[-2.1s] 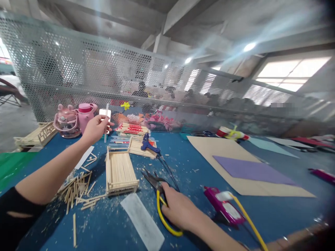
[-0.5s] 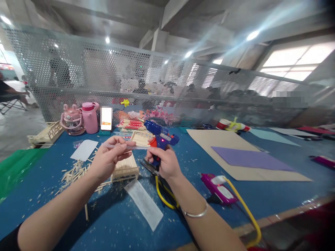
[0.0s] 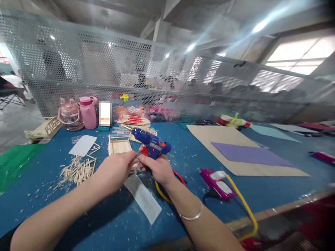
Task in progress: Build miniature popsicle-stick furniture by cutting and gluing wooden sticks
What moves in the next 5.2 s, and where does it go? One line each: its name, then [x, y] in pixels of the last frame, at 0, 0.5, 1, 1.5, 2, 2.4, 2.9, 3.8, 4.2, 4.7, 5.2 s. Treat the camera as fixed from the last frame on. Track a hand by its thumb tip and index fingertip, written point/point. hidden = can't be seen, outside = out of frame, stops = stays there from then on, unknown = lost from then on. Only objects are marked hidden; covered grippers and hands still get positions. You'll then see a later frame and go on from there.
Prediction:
translucent glue stick: [137, 160] [139, 162] [128, 191] [123, 191] [132, 192] [130, 203] [132, 196] [180, 136] [191, 122] [168, 119] [160, 137]
blue hot glue gun: [150, 143] [155, 144] [141, 140] [141, 138] [159, 137] [159, 140] [154, 140] [160, 132] [162, 129] [158, 132] [154, 133]
left hand: [138, 161]/[139, 163] [140, 166]/[140, 172] [147, 159]/[145, 164] [138, 152]/[141, 161] [150, 164]/[149, 177] [151, 166]/[152, 178] [149, 163]/[149, 173] [146, 163]/[150, 171] [137, 194]/[139, 211] [106, 174]/[110, 181] [103, 170]/[107, 175]
right hand: [137, 156]/[136, 152] [143, 156]/[141, 154] [140, 147]/[142, 137] [141, 148]/[141, 137] [155, 150]/[165, 132] [158, 153]/[164, 135] [156, 153]/[158, 136] unknown

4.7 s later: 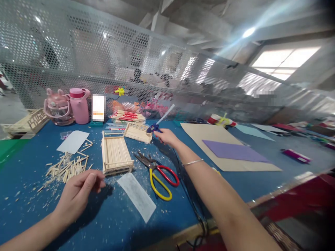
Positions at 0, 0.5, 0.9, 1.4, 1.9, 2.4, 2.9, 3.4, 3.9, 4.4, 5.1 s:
translucent glue stick: [165, 116] [156, 134] [172, 127] [148, 148] [151, 151] [154, 150] [162, 148] [158, 150] [157, 151] [156, 155] [154, 166]
blue hot glue gun: [154, 129] [150, 130] [157, 127] [152, 133] [152, 132] [152, 131] [161, 128] [154, 132] [153, 132] [150, 136] [150, 136]
left hand: [99, 173]/[104, 180] [96, 168]/[101, 173] [97, 170]/[102, 175] [97, 170]/[103, 176] [96, 170]/[103, 176] [97, 170]/[104, 177] [97, 170]/[103, 177] [99, 169]/[104, 177] [98, 169]/[101, 171] [104, 157]/[104, 157] [103, 172]/[102, 167]
right hand: [153, 133]/[156, 136] [151, 134]/[150, 130] [154, 132]/[152, 134] [153, 138]/[153, 131] [154, 136]/[155, 129] [155, 136]/[154, 131] [163, 133]/[163, 127] [161, 135]/[158, 131] [161, 138]/[156, 130] [131, 160]/[131, 152] [131, 168]/[135, 167]

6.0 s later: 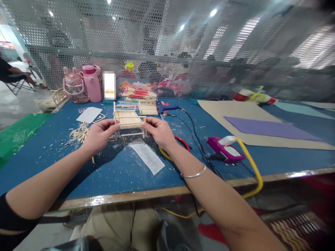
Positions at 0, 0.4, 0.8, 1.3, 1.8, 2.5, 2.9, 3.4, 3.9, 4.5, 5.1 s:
scissors with yellow and red handles: [170, 146] [170, 146] [170, 146] [170, 146] [170, 146] [170, 146] [167, 141] [182, 128] [162, 127] [145, 122] [145, 122]
left hand: [120, 125]/[120, 127] [119, 126]/[120, 125] [119, 127]/[119, 126] [123, 130]/[122, 127] [121, 113]/[122, 108] [107, 126]/[107, 118] [114, 127]/[114, 126] [116, 126]/[115, 125] [97, 119]/[99, 113] [102, 129]/[102, 130] [135, 157]/[133, 157]
right hand: [141, 123]/[140, 123] [144, 134]/[144, 126] [161, 113]/[158, 117] [152, 122]/[159, 131] [134, 133]/[142, 133] [141, 122]/[141, 122] [160, 135]/[162, 133] [164, 138]/[168, 129] [159, 130]/[162, 126] [154, 124]/[158, 124] [176, 126]/[176, 129]

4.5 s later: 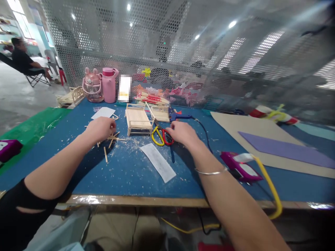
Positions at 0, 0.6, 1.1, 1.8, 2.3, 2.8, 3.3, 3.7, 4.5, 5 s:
blue-handled cutting pliers: [172, 142] [179, 138] [169, 119] [164, 117] [178, 119] [161, 127] [157, 134] [167, 124] [159, 131] [150, 137]
translucent white rectangular strip: [158, 162] [158, 162] [158, 162] [158, 162] [158, 162] [158, 162] [158, 162] [157, 159] [145, 147] [145, 147]
short wooden stick: hidden hidden hidden hidden [121, 139] [123, 135] [124, 119] [128, 123] [135, 131] [139, 135]
left hand: [116, 130]/[115, 130] [147, 162]/[144, 162] [153, 146]/[153, 144] [139, 127]/[140, 128] [120, 134]/[119, 136] [120, 133]/[120, 137] [125, 122]/[127, 122] [145, 157]/[147, 153] [135, 134]/[137, 141] [144, 136]/[144, 140]
right hand: [167, 131]/[170, 132] [189, 136]/[188, 139] [175, 121]/[175, 129] [163, 147]/[145, 129] [167, 135]/[161, 122] [157, 145]/[159, 143] [157, 153]/[151, 145] [161, 140]/[159, 133] [162, 145]/[153, 137] [158, 151]/[147, 136]

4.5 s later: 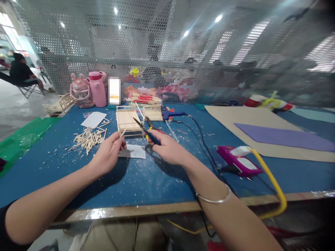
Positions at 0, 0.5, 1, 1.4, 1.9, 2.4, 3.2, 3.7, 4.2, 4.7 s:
blue-handled cutting pliers: [147, 132] [139, 140] [140, 138] [139, 139] [138, 141] [141, 139] [137, 138] [144, 130] [154, 132] [144, 138]
left hand: [123, 138]/[126, 145] [132, 140]/[132, 144] [130, 138]/[133, 141] [130, 139]/[130, 146] [131, 138]/[130, 146] [133, 139]/[133, 142] [127, 137]/[131, 143] [131, 137]/[131, 145] [127, 140]/[131, 140] [130, 138]/[132, 141]
right hand: [153, 146]/[143, 139] [149, 153]/[137, 139] [147, 151]/[138, 136] [149, 153]/[137, 138] [149, 154]/[135, 140] [150, 153]/[133, 140] [144, 150]/[137, 138] [153, 153]/[138, 143] [167, 148]/[153, 129] [158, 153]/[142, 134]

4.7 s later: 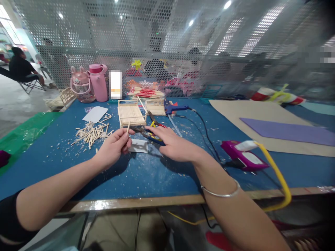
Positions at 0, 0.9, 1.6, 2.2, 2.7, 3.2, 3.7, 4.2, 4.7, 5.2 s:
blue-handled cutting pliers: [147, 132] [146, 134] [141, 136] [137, 144] [142, 132] [143, 131] [141, 133] [136, 135] [144, 134] [141, 141]
short wooden stick: [128, 128] [132, 133] hidden hidden [122, 129] [124, 127] [129, 131] [127, 131] [123, 130] [119, 129]
left hand: [133, 132]/[134, 134] [136, 135]/[137, 140] [122, 124]/[117, 140] [116, 135]/[119, 134] [124, 133]/[127, 134] [127, 131]/[129, 136] [130, 136]/[131, 140] [129, 133]/[128, 142] [129, 134]/[127, 143] [122, 132]/[126, 129]
right hand: [161, 147]/[144, 128] [157, 147]/[141, 130] [147, 148]/[132, 136] [155, 153]/[140, 133] [156, 147]/[143, 128] [154, 147]/[142, 127] [153, 147]/[140, 128] [144, 145]/[139, 128] [151, 146]/[136, 134] [158, 149]/[143, 131]

